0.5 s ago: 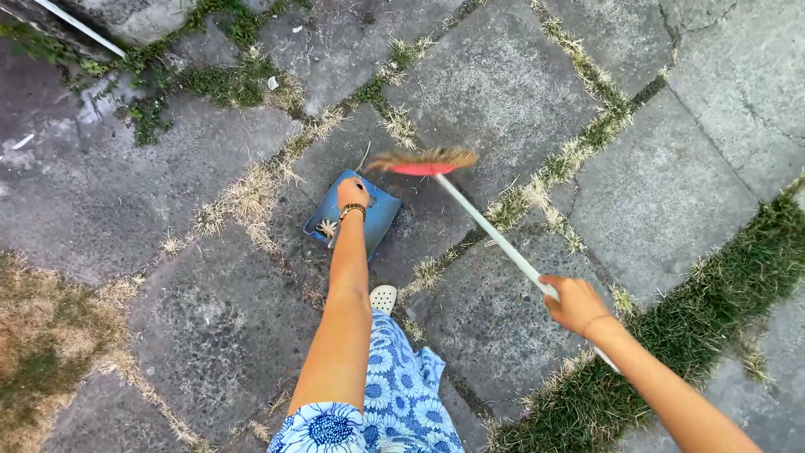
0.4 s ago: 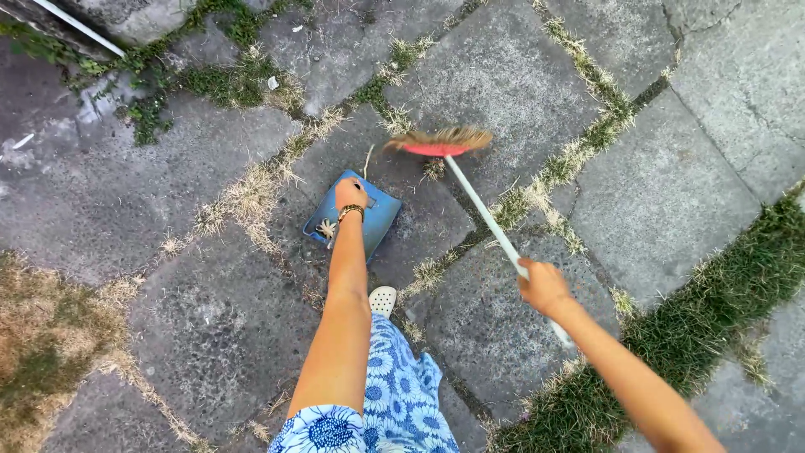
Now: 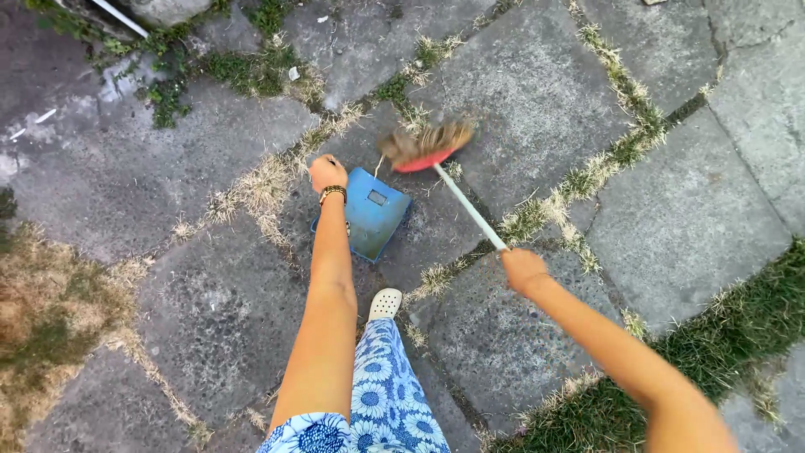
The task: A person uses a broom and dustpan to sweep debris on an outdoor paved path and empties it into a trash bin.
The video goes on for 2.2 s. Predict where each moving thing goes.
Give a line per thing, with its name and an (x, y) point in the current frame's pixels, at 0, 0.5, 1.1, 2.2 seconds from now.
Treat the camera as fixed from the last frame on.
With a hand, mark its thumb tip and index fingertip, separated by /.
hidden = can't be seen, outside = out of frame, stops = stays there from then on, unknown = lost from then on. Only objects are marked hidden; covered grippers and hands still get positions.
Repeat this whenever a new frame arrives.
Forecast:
broom with red head and white handle: (450, 184) (460, 143) (461, 197) outside
blue long-handled dustpan: (366, 214) (367, 208) (352, 214) outside
left hand: (334, 164)/(337, 164) (339, 157)/(343, 158) (340, 179)/(343, 181) outside
right hand: (514, 269)/(508, 262) (504, 245)/(504, 234) (583, 288)/(568, 268) (754, 84)/(760, 68)

